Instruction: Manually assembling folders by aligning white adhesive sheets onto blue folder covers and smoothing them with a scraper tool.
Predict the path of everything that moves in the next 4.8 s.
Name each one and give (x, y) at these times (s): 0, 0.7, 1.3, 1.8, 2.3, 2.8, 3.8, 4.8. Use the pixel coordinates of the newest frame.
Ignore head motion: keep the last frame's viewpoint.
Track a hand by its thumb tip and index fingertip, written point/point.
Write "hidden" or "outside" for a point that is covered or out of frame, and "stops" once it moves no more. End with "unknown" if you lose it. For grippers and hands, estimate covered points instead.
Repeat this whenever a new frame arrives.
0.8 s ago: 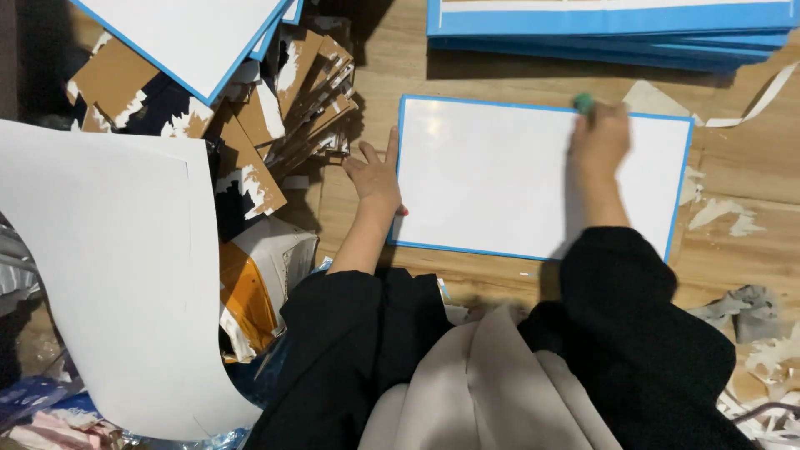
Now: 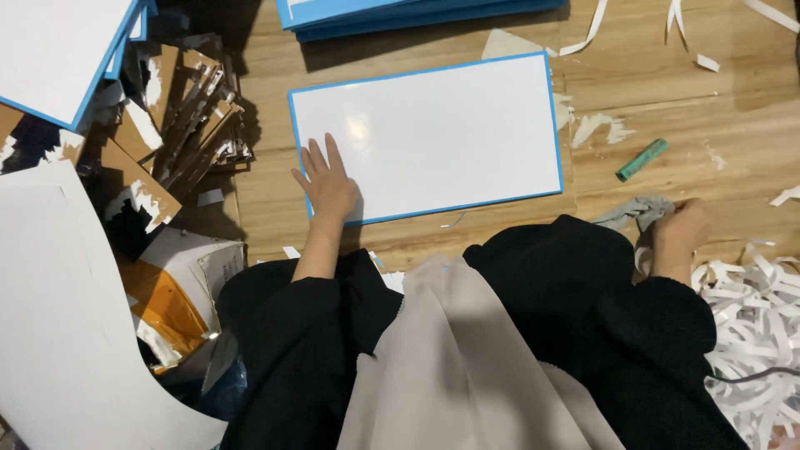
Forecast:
grey cloth: (641, 214) (457, 114) (436, 157) (461, 67) (451, 159) (454, 43) (441, 192) (608, 200)
left hand: (343, 185)/(327, 138) (387, 171)/(369, 139) (380, 168)/(368, 138) (380, 167)/(364, 134) (380, 171)/(364, 137) (379, 168)/(362, 134) (375, 170)/(354, 136) (372, 157)/(333, 131)
right hand: (677, 208)/(683, 206) (408, 133)/(402, 133) (406, 204)/(403, 204) (426, 85)/(422, 86) (440, 210)/(433, 201) (455, 80)/(453, 81) (396, 216)/(391, 210) (580, 150)/(603, 139)

